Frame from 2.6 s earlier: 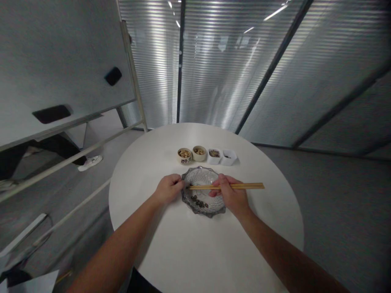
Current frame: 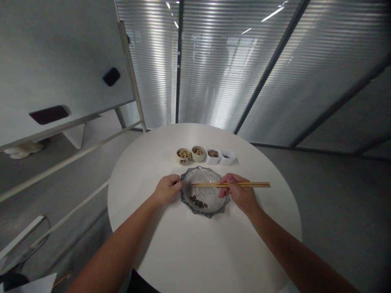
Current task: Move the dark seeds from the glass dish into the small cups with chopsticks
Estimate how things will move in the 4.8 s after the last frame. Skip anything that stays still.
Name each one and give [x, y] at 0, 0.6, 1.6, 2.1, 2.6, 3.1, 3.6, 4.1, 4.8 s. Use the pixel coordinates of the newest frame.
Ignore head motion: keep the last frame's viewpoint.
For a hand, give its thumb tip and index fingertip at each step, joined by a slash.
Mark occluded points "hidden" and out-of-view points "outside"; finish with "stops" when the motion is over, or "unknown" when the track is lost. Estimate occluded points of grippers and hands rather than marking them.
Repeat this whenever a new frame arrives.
pair of wooden chopsticks: [231, 185] [238, 186] [256, 187] [241, 197] [244, 196] [242, 198] [248, 199] [243, 199] [241, 197]
right hand: [226, 174]/[222, 184] [232, 174]/[225, 183] [251, 174]/[242, 182] [233, 184]/[227, 196] [239, 183]/[231, 194] [233, 186]/[227, 198] [241, 187]/[233, 197] [235, 189]/[231, 198] [233, 186]/[228, 195]

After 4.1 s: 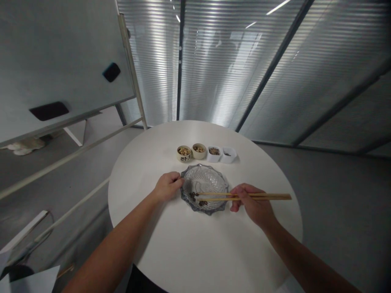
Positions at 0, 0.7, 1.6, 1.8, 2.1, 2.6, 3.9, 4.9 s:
pair of wooden chopsticks: [243, 197] [241, 194] [276, 159] [271, 157] [259, 171] [236, 192] [237, 195] [242, 196]
dark seed: hidden [196, 193] [228, 148] hidden hidden hidden hidden hidden
right hand: [235, 187]/[231, 195] [233, 183]/[228, 192] [273, 146]/[264, 155] [271, 146]/[261, 153] [259, 159]/[249, 168] [228, 181]/[223, 192] [227, 183]/[223, 195] [237, 183]/[229, 193]

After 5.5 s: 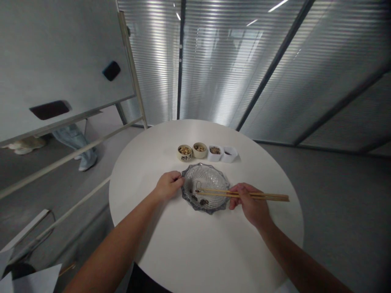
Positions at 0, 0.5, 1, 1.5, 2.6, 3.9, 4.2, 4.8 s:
pair of wooden chopsticks: [243, 195] [244, 196] [249, 196] [241, 192] [237, 185] [234, 186] [237, 186] [278, 157]
dark seed: hidden hidden hidden hidden [192, 191] [191, 190] [193, 188] [232, 149]
right hand: [238, 184]/[231, 192] [238, 182]/[232, 192] [239, 186]/[234, 191] [234, 181]/[230, 190] [226, 177]/[225, 184] [223, 175]/[222, 185] [228, 174]/[225, 183] [274, 146]/[269, 152]

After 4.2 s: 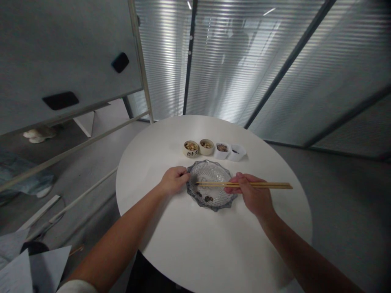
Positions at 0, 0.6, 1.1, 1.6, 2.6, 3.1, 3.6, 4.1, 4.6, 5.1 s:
pair of wooden chopsticks: [244, 185] [289, 158] [280, 175] [258, 192] [254, 191] [253, 194] [253, 198] [249, 198] [252, 200] [270, 195]
dark seed: [197, 184] [240, 147] hidden hidden hidden hidden hidden hidden hidden hidden
dark seed: hidden hidden hidden hidden hidden hidden hidden [199, 192] [201, 191] [208, 181]
right hand: [236, 172]/[231, 181] [286, 146]/[280, 153] [280, 161]/[264, 170] [249, 180]/[243, 188] [250, 177]/[243, 189] [245, 182]/[238, 192] [244, 187]/[236, 196] [239, 187]/[232, 196] [242, 188]/[234, 197] [263, 181]/[251, 189]

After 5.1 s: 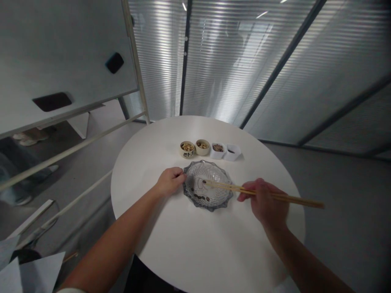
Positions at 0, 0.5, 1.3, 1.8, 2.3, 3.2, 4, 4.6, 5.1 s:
pair of wooden chopsticks: [264, 194] [276, 156] [258, 192] [252, 193] [285, 185] [261, 199] [248, 202] [251, 203] [277, 161]
dark seed: hidden [208, 199] [208, 199] [203, 196] [217, 171] hidden hidden hidden hidden
dark seed: hidden hidden hidden hidden hidden [199, 195] [198, 193] [200, 191] [234, 147]
right hand: [257, 180]/[247, 188] [276, 144]/[267, 151] [248, 180]/[244, 192] [242, 182]/[238, 194] [278, 169]/[265, 178] [257, 187]/[245, 194] [238, 191]/[232, 199] [246, 189]/[237, 198] [277, 150]/[266, 156]

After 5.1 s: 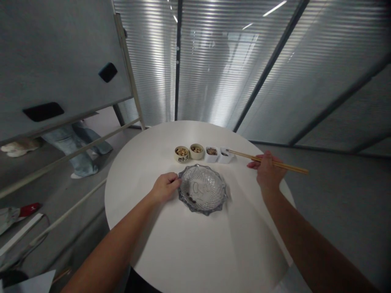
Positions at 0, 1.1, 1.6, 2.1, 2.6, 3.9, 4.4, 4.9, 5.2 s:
pair of wooden chopsticks: [268, 161] [242, 201] [244, 202] [242, 203] [245, 206] [276, 160] [261, 172] [234, 196] [234, 198]
dark seed: hidden hidden hidden [194, 199] [195, 199] [229, 148] hidden hidden hidden
right hand: [267, 151]/[257, 157] [232, 190]/[227, 201] [235, 191]/[230, 200] [230, 193]/[225, 202] [234, 196]/[229, 204] [271, 148]/[262, 156] [257, 160]/[248, 167] [228, 185]/[222, 194] [224, 188]/[220, 196]

